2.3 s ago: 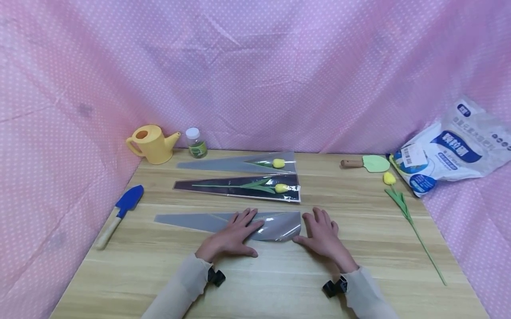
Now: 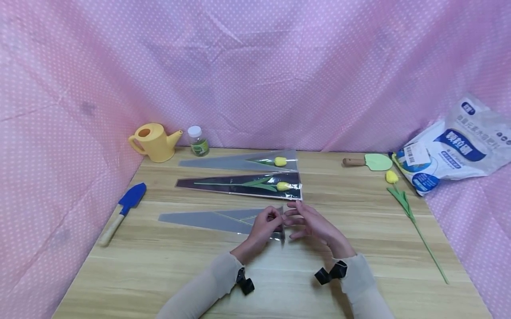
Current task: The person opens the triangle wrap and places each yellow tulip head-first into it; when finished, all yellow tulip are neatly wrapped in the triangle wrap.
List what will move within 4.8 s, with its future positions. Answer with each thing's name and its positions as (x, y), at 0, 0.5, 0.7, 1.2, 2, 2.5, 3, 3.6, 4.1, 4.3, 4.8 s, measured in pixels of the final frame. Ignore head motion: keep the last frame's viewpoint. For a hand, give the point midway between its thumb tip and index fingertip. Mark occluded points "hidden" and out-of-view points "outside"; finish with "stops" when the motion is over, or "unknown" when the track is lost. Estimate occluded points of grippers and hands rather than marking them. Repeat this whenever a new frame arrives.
right hand: (290, 204) (291, 206) (291, 207) (290, 213) (288, 212) (292, 211) (297, 216) (300, 219) (302, 220) (302, 219) (311, 208)

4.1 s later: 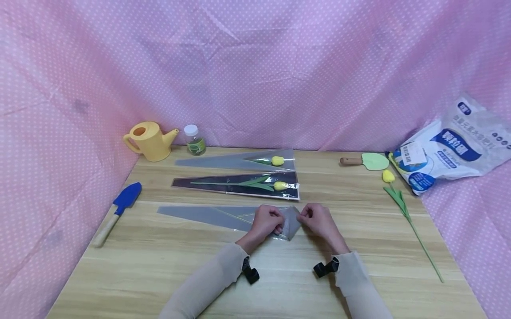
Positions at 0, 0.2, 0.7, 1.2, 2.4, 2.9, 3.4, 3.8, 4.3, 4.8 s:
yellow tulip with green stem: (407, 216) (407, 216) (407, 216) (407, 216) (407, 216) (407, 216) (408, 217) (409, 218) (405, 213) (391, 202)
right hand: (300, 220) (299, 219) (308, 207) (354, 198) (418, 226) (416, 227) (418, 231) (418, 231) (410, 225) (389, 213)

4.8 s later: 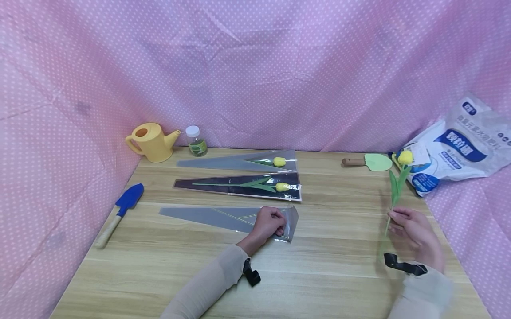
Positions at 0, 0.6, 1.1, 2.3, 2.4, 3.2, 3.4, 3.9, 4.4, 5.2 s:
yellow tulip with green stem: (394, 204) (379, 196) (369, 196) (365, 199) (364, 200) (359, 218) (361, 219) (356, 219) (342, 218) (335, 217)
left hand: (285, 224) (284, 225) (284, 224) (284, 224) (284, 224) (284, 224) (284, 223) (287, 219) (294, 219) (294, 217)
right hand: (392, 214) (374, 202) (364, 198) (353, 198) (353, 199) (348, 217) (347, 217) (343, 218) (332, 216) (341, 214)

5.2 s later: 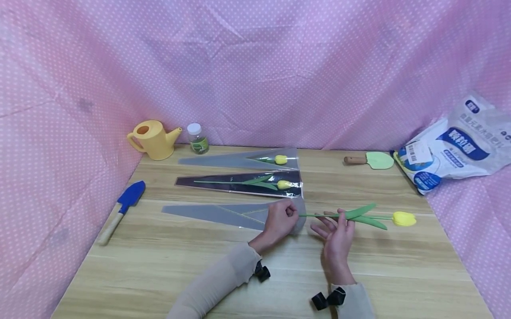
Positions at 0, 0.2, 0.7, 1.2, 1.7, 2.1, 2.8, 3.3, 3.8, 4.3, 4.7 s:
yellow tulip with green stem: (337, 215) (337, 215) (328, 215) (319, 215) (312, 212) (308, 214) (302, 214) (299, 215) (294, 213) (289, 214) (284, 213)
right hand: (343, 212) (344, 212) (335, 212) (325, 213) (334, 210) (331, 212) (321, 214) (318, 214) (326, 213) (320, 214) (315, 213)

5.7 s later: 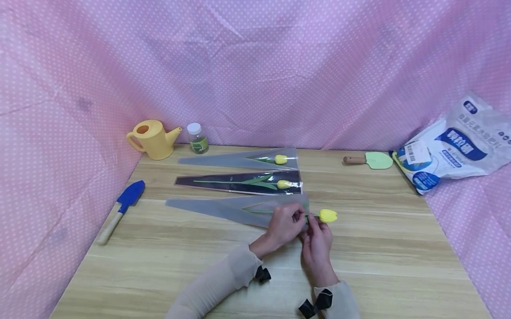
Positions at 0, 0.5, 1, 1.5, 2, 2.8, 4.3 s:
yellow tulip with green stem: (277, 213) (278, 212) (279, 212) (279, 214) (276, 213) (268, 214) (249, 213)
left hand: (305, 217) (299, 210) (275, 215) (272, 211) stops
right hand: (311, 215) (315, 215) (318, 215) (321, 214) (334, 211) (329, 209) (316, 211)

